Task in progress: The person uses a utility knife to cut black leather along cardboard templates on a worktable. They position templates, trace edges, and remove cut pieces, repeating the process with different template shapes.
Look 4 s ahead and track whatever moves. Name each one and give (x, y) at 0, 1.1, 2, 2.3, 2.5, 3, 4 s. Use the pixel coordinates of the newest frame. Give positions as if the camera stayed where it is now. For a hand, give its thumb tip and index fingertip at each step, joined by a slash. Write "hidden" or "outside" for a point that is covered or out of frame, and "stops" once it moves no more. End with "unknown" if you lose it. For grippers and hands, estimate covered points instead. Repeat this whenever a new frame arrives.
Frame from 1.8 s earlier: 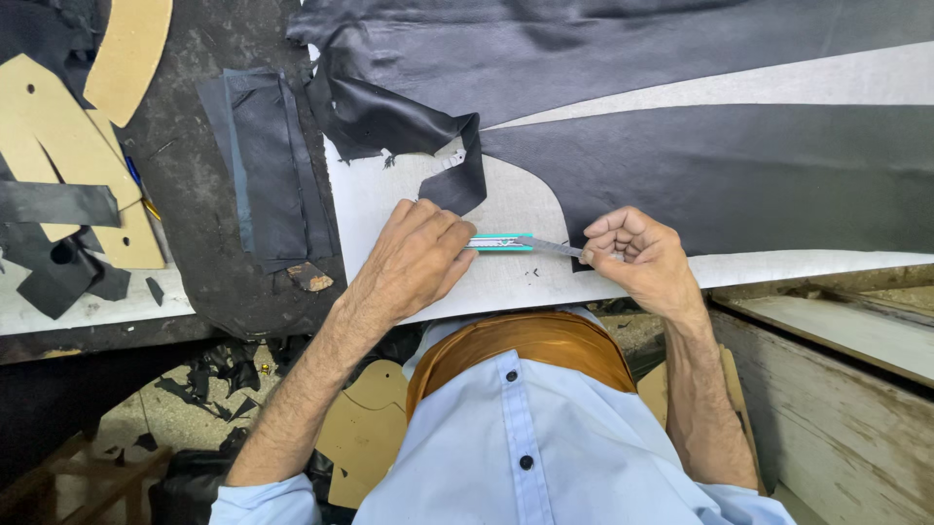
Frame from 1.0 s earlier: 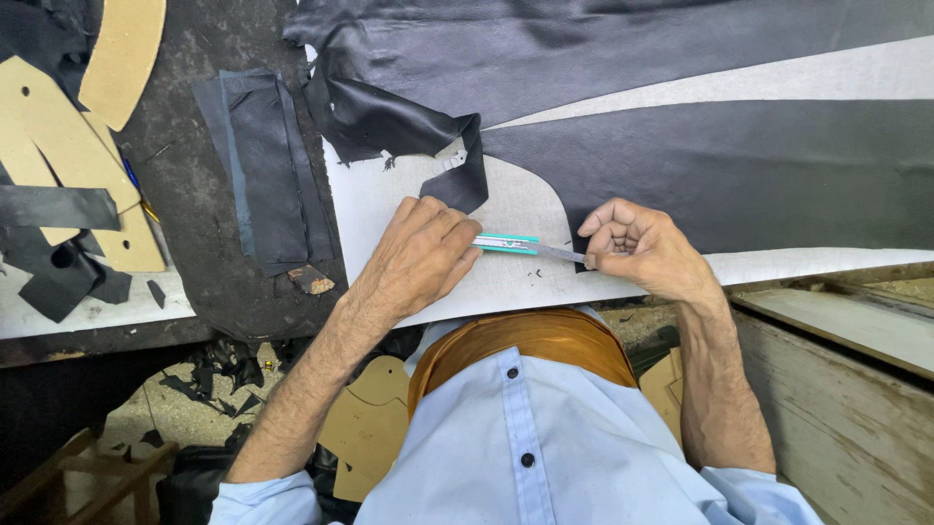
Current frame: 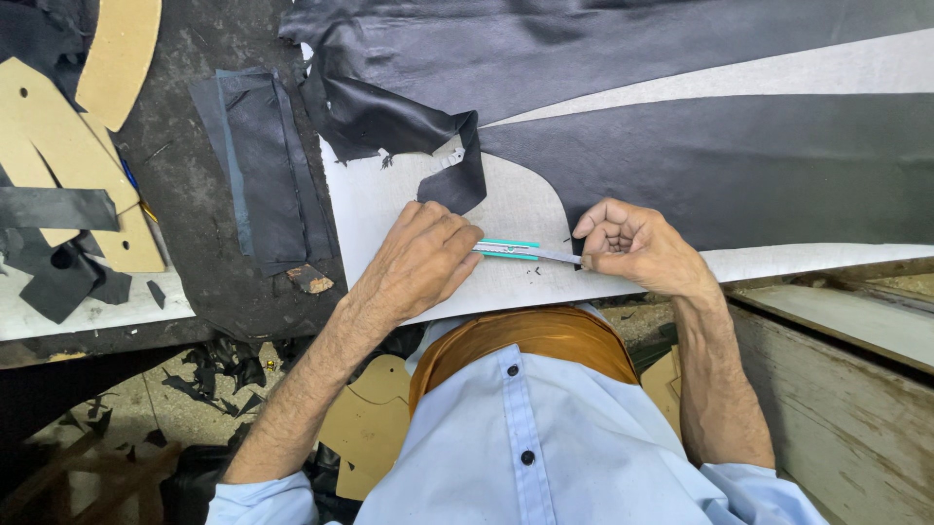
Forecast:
teal utility knife: (487, 246) (493, 251) (504, 259) (507, 260) (507, 260) (515, 262) (523, 262)
steel knife blade: (552, 255) (536, 251) (526, 260) hidden hidden hidden hidden
left hand: (477, 262)/(476, 238) (485, 265)/(483, 242) (494, 270)/(491, 251) (497, 268)/(493, 254) (497, 271)/(496, 252) (501, 275)/(502, 253) (497, 271)/(505, 253)
right hand: (590, 261)/(581, 237) (577, 245)/(566, 221) (566, 261)/(552, 233) (561, 263)/(549, 234) (573, 265)/(553, 223) (587, 278)/(552, 244) (561, 274)/(546, 253)

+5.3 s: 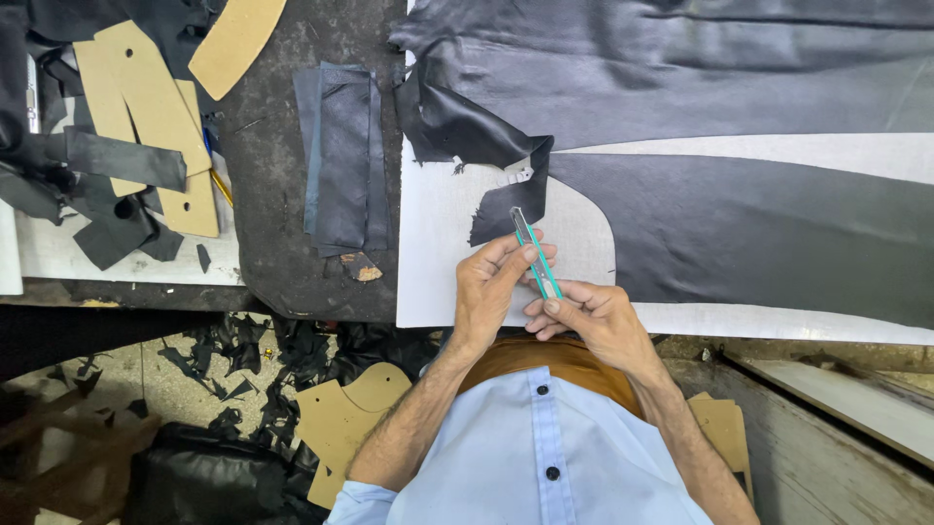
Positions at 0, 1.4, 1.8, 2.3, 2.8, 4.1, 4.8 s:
teal utility knife: (536, 255) (536, 249) (537, 251) (579, 181) (584, 188) (551, 190) (541, 199)
small knife end cap: (521, 172) (521, 172) (521, 172) (516, 204) (511, 239) (633, 230) (593, 238)
left hand: (528, 252)/(538, 236) (545, 273)/(543, 239) (547, 270)/(543, 231) (527, 188)/(521, 164) (518, 250)/(503, 228) (565, 184)/(553, 185) (545, 194)/(533, 187)
right hand: (553, 301)/(533, 288) (550, 295)/(533, 297) (557, 295)/(540, 280) (602, 220)/(580, 210) (585, 267)/(593, 240) (641, 252)/(642, 227) (610, 242)/(595, 229)

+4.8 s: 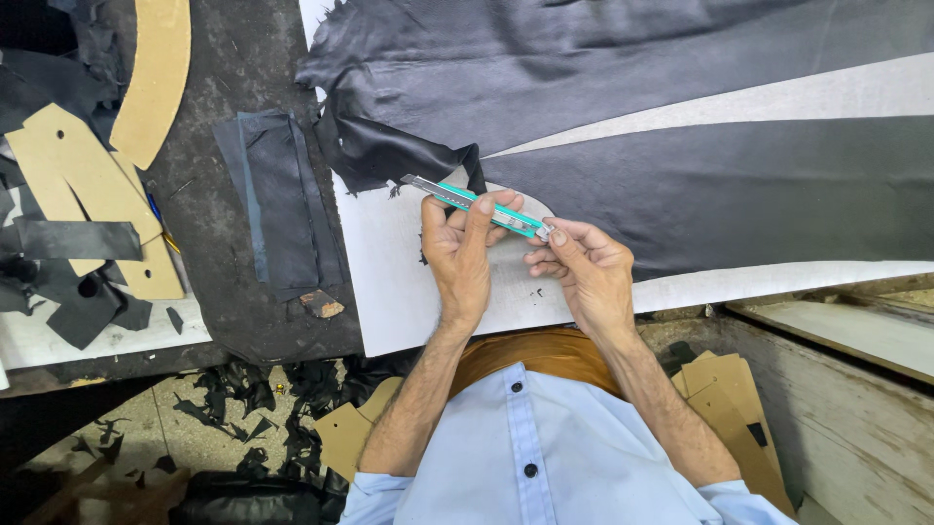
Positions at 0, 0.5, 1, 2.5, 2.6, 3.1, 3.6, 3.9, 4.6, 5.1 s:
teal utility knife: (479, 207) (482, 206) (492, 208) (484, 219) (484, 217) (487, 217) (480, 222) (494, 265) (796, 262) outside
left hand: (481, 202)/(471, 196) (484, 201)/(474, 192) (495, 204)/(484, 197) (491, 216)/(482, 208) (490, 215)/(480, 205) (493, 216)/(484, 203) (489, 222)/(479, 211) (504, 266)/(497, 245) (600, 333)/(575, 317) (632, 331)/(604, 349)
right hand: (560, 234)/(545, 223) (563, 236)/(549, 225) (562, 243)/(551, 231) (560, 246)/(549, 228) (560, 246)/(550, 228) (561, 250)/(551, 232) (541, 257)/(532, 242) (517, 302)/(515, 269) (757, 275)/(762, 263) outside

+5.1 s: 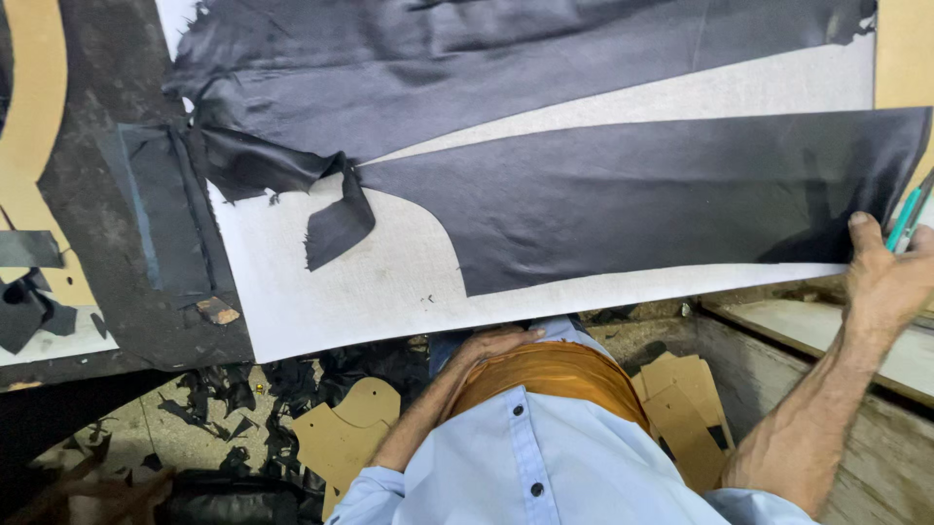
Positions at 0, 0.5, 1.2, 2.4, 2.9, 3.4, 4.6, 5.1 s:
teal utility knife: (908, 216) (662, 223) hidden outside (678, 226) (864, 102) outside outside
cut black leather panel: (649, 194) (560, 203) (781, 133) outside outside outside hidden hidden
large black leather hide: (482, 51) (482, 51) (482, 51) (482, 51) (482, 51) outside (546, 39) (535, 121)
left hand: (558, 333)/(541, 351) (527, 322)/(520, 310) (375, 386)/(383, 371) outside (269, 142)/(210, 97) (256, 157)/(207, 153) (231, 232)/(176, 189) (253, 271)/(242, 232)
right hand: (864, 226)/(899, 226) (630, 223)/(667, 197) (821, 204)/(843, 203) outside (653, 207)/(661, 195) (828, 101)/(872, 84) (911, 91)/(927, 93) unknown

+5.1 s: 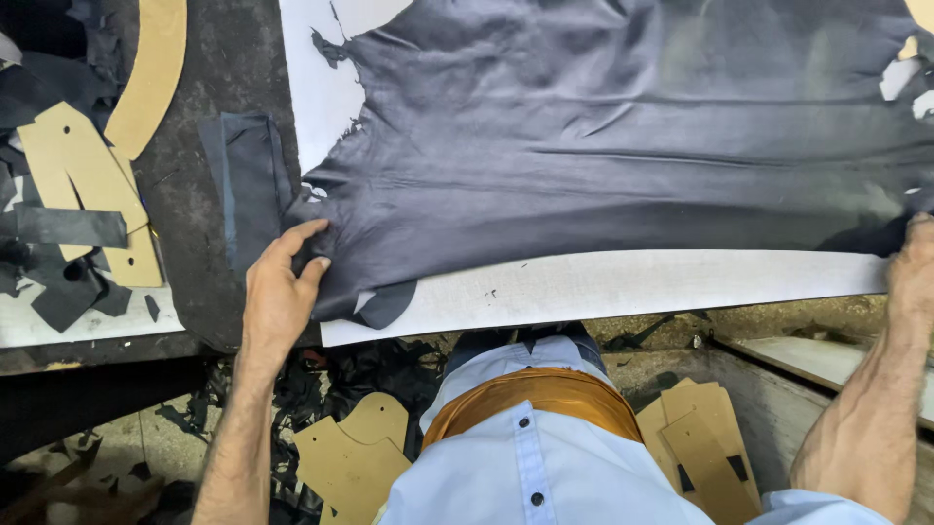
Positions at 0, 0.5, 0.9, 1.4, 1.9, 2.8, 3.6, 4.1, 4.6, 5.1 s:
teal utility knife: outside outside outside outside outside outside (860, 276) (872, 269) (870, 272) (866, 275)
large black leather hide: (613, 131) (616, 127) (605, 118) (605, 66) stops
long cardboard sleeve template: outside outside outside outside outside (680, 179) (645, 189) (684, 178) stops
left hand: (326, 258)/(320, 219) (462, 238)/(400, 188) (740, 169)/(674, 90) (894, 207)/(864, 115) (475, 192)/(393, 162) (475, 273)/(458, 257) (472, 274)/(453, 254) (476, 275)/(462, 260) (476, 275)/(471, 264) (474, 275)/(470, 267)

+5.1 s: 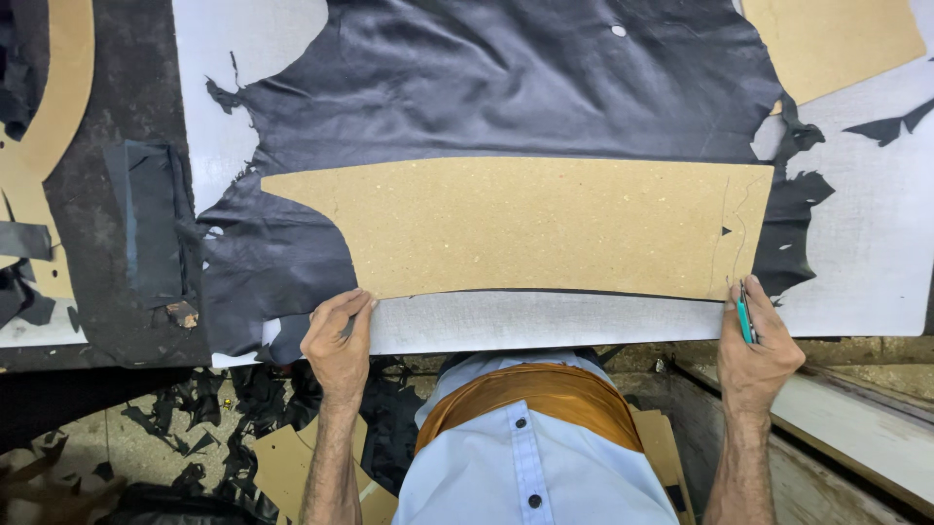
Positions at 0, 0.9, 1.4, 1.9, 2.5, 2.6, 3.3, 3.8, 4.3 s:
teal utility knife: (744, 319) (745, 321) (744, 325) (744, 324) (732, 307) (724, 294) (721, 284) (783, 319) (753, 313)
long cardboard sleeve template: (547, 227) (539, 227) (543, 222) (544, 221) (530, 217) (535, 215) (540, 213) (533, 219) (546, 217)
left hand: (370, 303)/(366, 295) (372, 305)/(367, 299) (369, 304)/(359, 299) (369, 304)/(361, 299) (290, 353)/(227, 337) (281, 353)/(238, 339) (252, 351)/(225, 310) (418, 302)/(395, 254) (395, 307)/(379, 272)
right hand: (730, 298)/(740, 285) (732, 304)/(751, 281) (731, 305)/(757, 283) (734, 309)/(760, 286) (725, 297)/(733, 284) (716, 287)/(723, 279) (706, 289)/(711, 280) (759, 313)/(759, 301) (731, 313)/(745, 300)

